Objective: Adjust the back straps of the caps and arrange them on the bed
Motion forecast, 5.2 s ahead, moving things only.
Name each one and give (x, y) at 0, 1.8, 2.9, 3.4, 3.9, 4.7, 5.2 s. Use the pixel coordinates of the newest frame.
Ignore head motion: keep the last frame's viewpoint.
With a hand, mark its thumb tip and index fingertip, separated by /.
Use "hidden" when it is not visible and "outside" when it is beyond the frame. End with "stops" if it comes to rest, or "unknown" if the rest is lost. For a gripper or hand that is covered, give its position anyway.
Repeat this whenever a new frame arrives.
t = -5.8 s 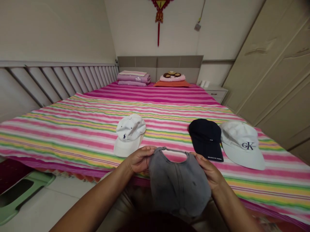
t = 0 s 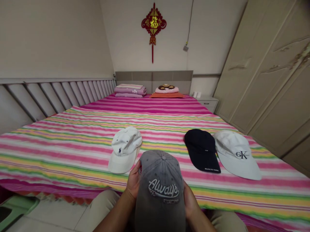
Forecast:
gray baseball cap with "Always" lettering: (161, 188) (171, 146) (172, 144) (175, 144) stops
left hand: (143, 160)/(155, 156) (162, 134)/(165, 135) (163, 142)/(163, 140) (165, 139)/(165, 140) (161, 132)/(165, 134) (164, 130)/(166, 132) (146, 155)/(143, 151)

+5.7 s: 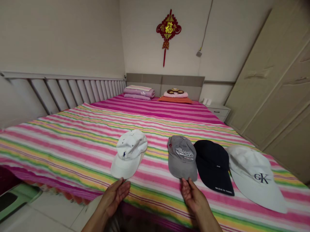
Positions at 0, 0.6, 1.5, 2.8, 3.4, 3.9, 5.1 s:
white baseball cap with navy polo logo: (129, 151) (129, 151) (154, 185) (161, 217) (160, 218) (166, 223) outside
left hand: (124, 179)/(125, 179) (121, 171)/(119, 171) unknown
right hand: (185, 178)/(189, 180) (182, 192)/(183, 192) (177, 173)/(168, 165) (191, 210)/(178, 193) (182, 217)/(176, 198) (186, 185)/(178, 185) (196, 209)/(190, 207)

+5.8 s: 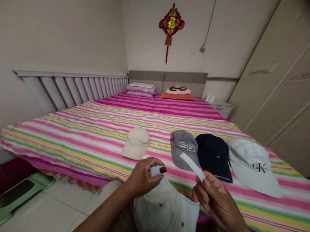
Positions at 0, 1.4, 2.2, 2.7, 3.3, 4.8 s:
white baseball cap with navy polo logo: (165, 208) (164, 213) (160, 213) (160, 215) stops
left hand: (159, 175)/(164, 168) (170, 190)/(170, 178) (164, 176)/(168, 174) (164, 178)/(169, 174) (167, 180)/(167, 173) (168, 181)/(167, 175)
right hand: (202, 178)/(200, 184) (177, 177)/(178, 183) (175, 178)/(177, 186) (175, 178)/(178, 186) (175, 178)/(178, 187) (172, 180)/(173, 187)

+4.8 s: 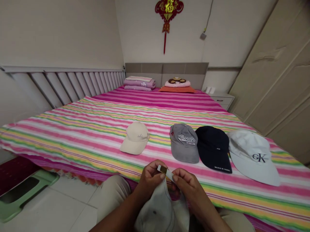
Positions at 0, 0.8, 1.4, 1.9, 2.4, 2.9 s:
white baseball cap with navy polo logo: (160, 210) (161, 210) (160, 211) (161, 211) (161, 212) (164, 204)
left hand: (166, 175)/(166, 170) (168, 179)/(167, 174) (162, 167)/(169, 172) (165, 174)/(167, 177) (164, 178)/(163, 179) (157, 164)/(153, 167)
right hand: (171, 175)/(173, 181) (171, 173)/(172, 181) (170, 174)/(173, 182) (170, 175)/(175, 181) (170, 176)/(173, 181) (180, 170)/(181, 179)

